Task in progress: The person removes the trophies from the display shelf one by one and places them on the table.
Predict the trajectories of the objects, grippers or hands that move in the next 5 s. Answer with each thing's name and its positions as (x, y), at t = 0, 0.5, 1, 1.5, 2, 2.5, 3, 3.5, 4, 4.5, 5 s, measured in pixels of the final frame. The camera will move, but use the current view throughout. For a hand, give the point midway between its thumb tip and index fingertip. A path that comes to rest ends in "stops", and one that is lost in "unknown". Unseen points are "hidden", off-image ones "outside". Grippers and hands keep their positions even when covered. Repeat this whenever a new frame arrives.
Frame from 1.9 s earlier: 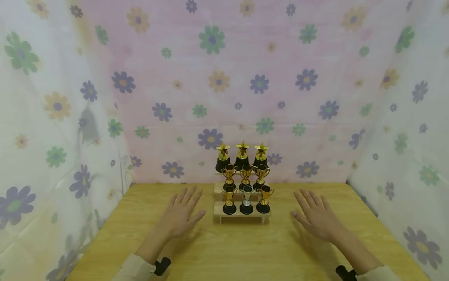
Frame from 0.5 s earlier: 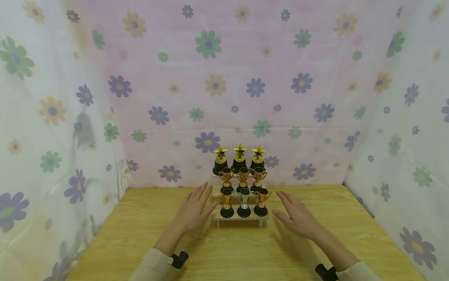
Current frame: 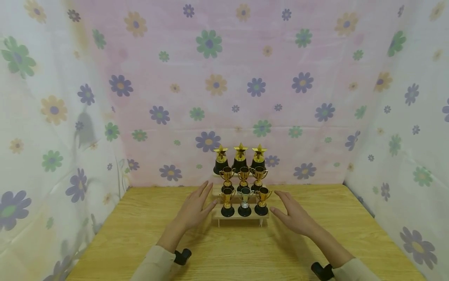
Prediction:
right hand: (267, 199) (265, 200) (263, 201) (261, 202) (258, 204) (256, 206) (255, 205) (255, 206) (257, 207) (258, 208) (256, 212)

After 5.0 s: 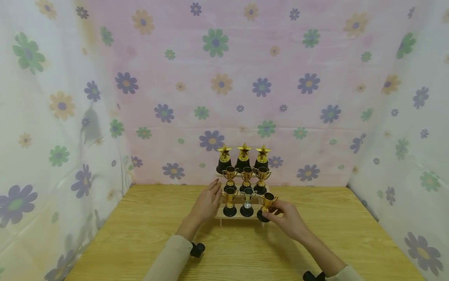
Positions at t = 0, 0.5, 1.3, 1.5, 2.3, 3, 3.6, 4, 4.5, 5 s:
gold cup trophy with black base: (267, 207) (265, 211) (262, 219) (262, 220) (263, 227) (265, 232) stops
right hand: (259, 212) (256, 217) (254, 223) (254, 224) (255, 231) (257, 235) (258, 236) (263, 232) (271, 217) (266, 203)

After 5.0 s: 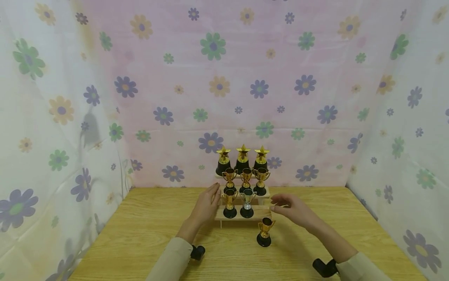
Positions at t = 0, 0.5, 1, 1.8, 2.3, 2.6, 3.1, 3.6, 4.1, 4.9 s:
silver cup trophy with black base: (248, 203) (248, 203) (248, 203) (247, 204) (248, 203) (248, 202) (252, 199) (260, 197) (273, 201) (282, 205)
right hand: (265, 203) (253, 202) (247, 204) (243, 205) (241, 206) (242, 206) (246, 203) (254, 202) (266, 205) (274, 209)

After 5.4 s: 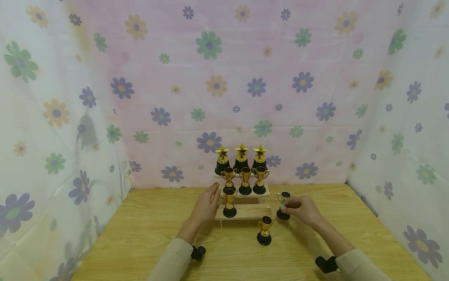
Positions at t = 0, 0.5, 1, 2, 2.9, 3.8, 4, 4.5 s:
right hand: (277, 209) (277, 214) (278, 215) (289, 216) (271, 208) (238, 202) (234, 203) (226, 207)

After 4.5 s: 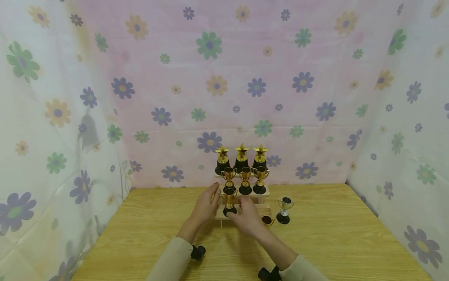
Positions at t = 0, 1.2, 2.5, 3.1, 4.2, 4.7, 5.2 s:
gold cup trophy with black base: (229, 203) (229, 203) (231, 201) (244, 198) (274, 198) (287, 204) (297, 209)
right hand: (226, 207) (222, 210) (224, 209) (238, 205) (268, 207) (281, 213) (290, 216)

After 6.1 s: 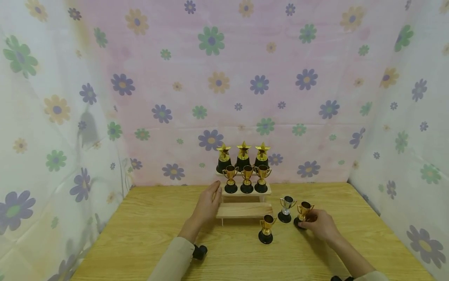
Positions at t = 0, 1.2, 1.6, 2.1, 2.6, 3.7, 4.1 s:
right hand: (296, 221) (303, 226) (298, 229) (282, 207) (268, 188) (257, 186) (255, 185)

